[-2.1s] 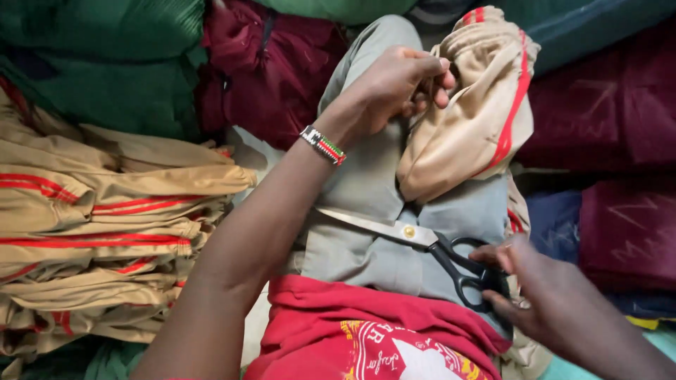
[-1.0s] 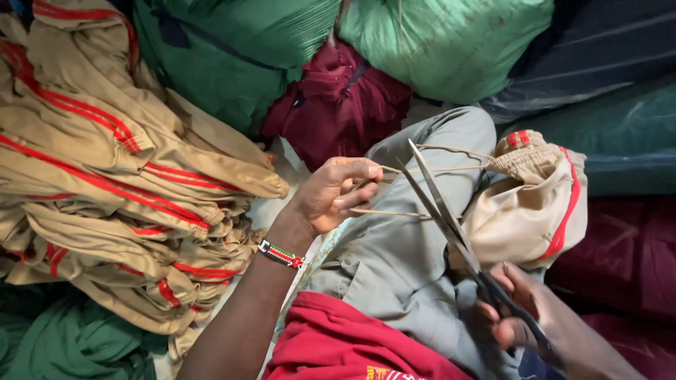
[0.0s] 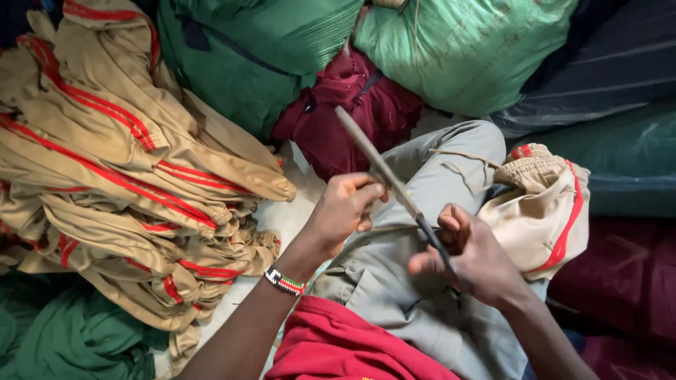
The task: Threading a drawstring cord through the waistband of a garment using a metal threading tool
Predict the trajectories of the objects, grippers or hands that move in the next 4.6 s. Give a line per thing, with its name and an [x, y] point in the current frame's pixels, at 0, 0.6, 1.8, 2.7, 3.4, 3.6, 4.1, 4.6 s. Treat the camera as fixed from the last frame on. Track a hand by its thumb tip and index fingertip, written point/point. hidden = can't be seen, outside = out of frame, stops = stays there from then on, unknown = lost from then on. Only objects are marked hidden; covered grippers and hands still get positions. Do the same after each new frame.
black-handled tailor scissors: [410, 208] [455, 309] [450, 312] stops
thin metal threading tool: hidden hidden hidden [536, 193] [544, 214] [541, 213] hidden hidden
tan drawstring cord: hidden hidden [480, 214] [484, 216] [494, 222] [497, 224] [502, 218] [512, 204]
left hand: [383, 191]/[388, 195] [474, 186]/[471, 200] [559, 87]/[574, 52] [536, 195]/[542, 172] [558, 208]/[566, 206] [549, 205]/[563, 208] [561, 179]/[575, 171] [543, 157]/[546, 160]
right hand: [409, 256]/[451, 234] [506, 364]/[534, 350] [496, 270]/[518, 290] [568, 154]/[569, 172] [556, 165]/[553, 168] [551, 165]/[539, 154] [540, 161]/[537, 159] [557, 151]/[559, 146]

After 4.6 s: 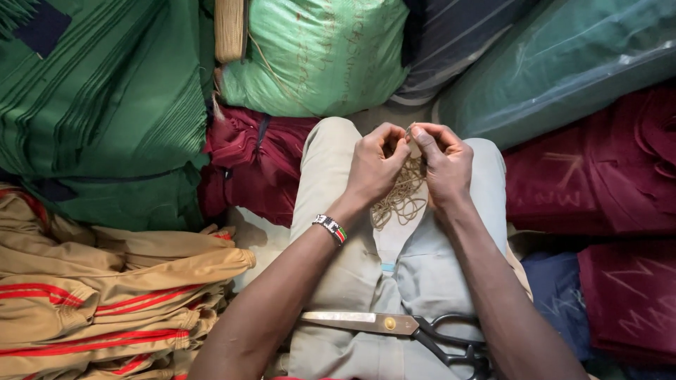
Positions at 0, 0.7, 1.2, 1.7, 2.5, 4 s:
left hand: [404, 140]/[408, 142] [393, 134]/[406, 138] [398, 138]/[403, 137] [374, 88]/[367, 49] [304, 165]/[305, 154] [415, 137]/[420, 117]
right hand: [412, 130]/[413, 124] [410, 131]/[410, 125] [405, 134]/[405, 127] [414, 151]/[414, 143] [456, 199]/[457, 192] [424, 125]/[421, 121]

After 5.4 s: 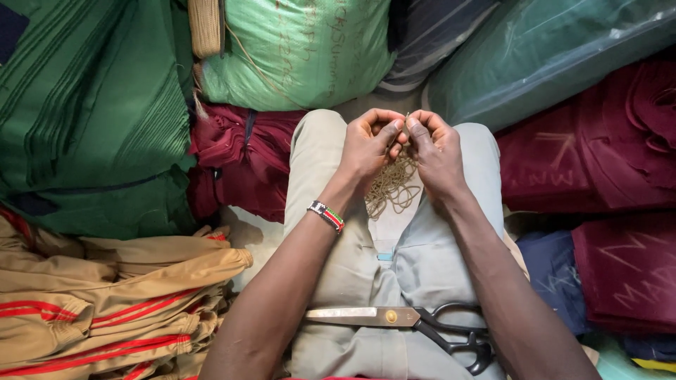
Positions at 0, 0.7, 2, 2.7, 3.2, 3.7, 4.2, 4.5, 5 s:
thin metal threading tool: [407, 119] [403, 128] [400, 129] [401, 131] [414, 137] [364, 159] [382, 137] [376, 131] [364, 118]
tan drawstring cord: [394, 185] [393, 184] [393, 185] [391, 185] [391, 186] [364, 191] [419, 177] [437, 173] [423, 176]
left hand: [402, 121]/[403, 116] [403, 124]/[401, 120] [402, 123]/[396, 115] [408, 133]/[408, 125] [415, 138]/[415, 141] [364, 158]/[365, 160] [230, 202]/[225, 190] [64, 314]/[14, 329] [101, 223]/[117, 226]
right hand: [405, 118]/[400, 120] [405, 121]/[402, 124] [404, 122]/[404, 121] [406, 117]/[404, 117] [494, 107]/[508, 78] [392, 151]/[389, 149] [403, 131]/[403, 142] [484, 112]/[474, 120] [398, 132]/[402, 155]

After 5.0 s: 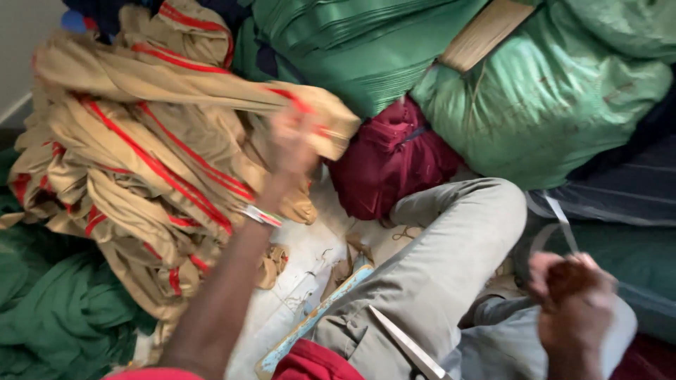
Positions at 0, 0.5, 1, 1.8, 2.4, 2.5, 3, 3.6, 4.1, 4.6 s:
tan pants with red stripes: [232, 93] [558, 272] [623, 235] outside outside outside outside outside outside outside
thin metal threading tool: [562, 222] [604, 258] outside outside outside outside outside outside outside outside
tan drawstring cord: [527, 295] [526, 289] [523, 280] [514, 296] [538, 273] [542, 269] [567, 246] [557, 236] [550, 229] [564, 243]
left hand: [309, 117]/[309, 126] [439, 241]/[456, 224] [403, 173]/[407, 175] [570, 262]/[585, 242] [577, 285]/[550, 245] [591, 274]/[624, 237] [602, 284]/[612, 251] [608, 348]/[606, 291] [548, 230]/[586, 229] [577, 312]/[665, 335]
right hand: [583, 257]/[569, 275] [576, 312]/[586, 296] outside [663, 305]/outside outside [671, 318]/outside outside [653, 327]/outside [650, 354]/outside [651, 337]/outside

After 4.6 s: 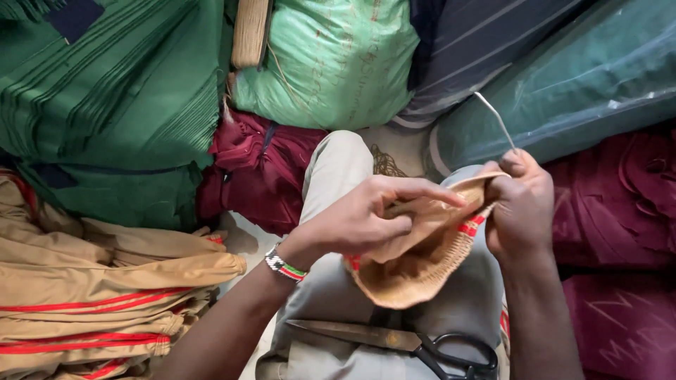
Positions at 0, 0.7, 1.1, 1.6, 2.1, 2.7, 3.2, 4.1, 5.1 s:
tan pants with red stripes: [423, 248] [411, 250] [408, 252] [407, 271] [420, 242] [431, 243] [429, 240] [441, 222] [433, 234]
thin metal threading tool: [497, 119] [440, 207] [443, 206] hidden hidden hidden hidden hidden hidden
left hand: [399, 223]/[457, 198] [400, 224]/[447, 198] [405, 224]/[448, 197] [431, 229]/[455, 209] [393, 212]/[414, 201] [417, 221]/[428, 210] [426, 221]/[427, 226] [427, 202]/[429, 207] [430, 203]/[435, 200]
right hand: [481, 193]/[505, 178] [479, 198]/[507, 237] [462, 200]/[494, 233] [428, 213]/[425, 189] [430, 206]/[432, 200] [425, 216]/[433, 201] [438, 203]/[445, 212] [463, 202]/[470, 208] [428, 211]/[434, 188]

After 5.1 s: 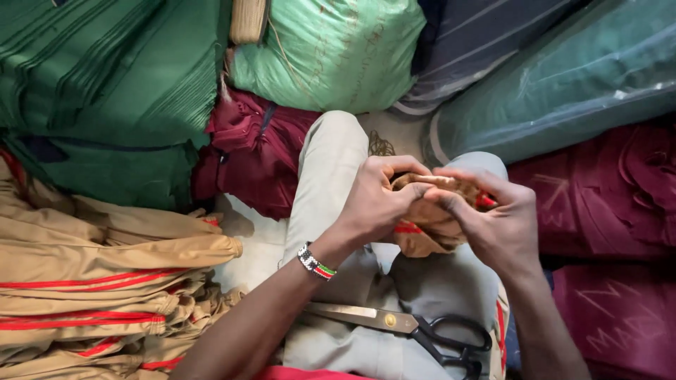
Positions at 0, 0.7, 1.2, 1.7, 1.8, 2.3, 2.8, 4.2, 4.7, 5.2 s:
tan pants with red stripes: [435, 216] [435, 219] [432, 218] [435, 217] [433, 205] [435, 193] [445, 202] [437, 215] [444, 216] [427, 187]
tan drawstring cord: [380, 146] [382, 145] [387, 150] [391, 157] [384, 149] [386, 148] hidden [390, 156] [389, 153] [376, 140]
left hand: [433, 186]/[439, 182] [415, 198]/[424, 177] [431, 194]/[433, 198] [436, 191]/[423, 193] [413, 182]/[416, 177] [396, 162]/[395, 192] [426, 169]/[425, 172] [425, 201]/[430, 194] [447, 184]/[413, 196] [404, 153]/[372, 179]
right hand: [431, 193]/[438, 170] [426, 185]/[435, 172] [435, 183]/[448, 179] [482, 195]/[474, 206] [501, 197]/[494, 207] [512, 172]/[520, 167] [461, 168]/[483, 166] [458, 180]/[462, 181] [532, 180]/[456, 181] [486, 179]/[489, 179]

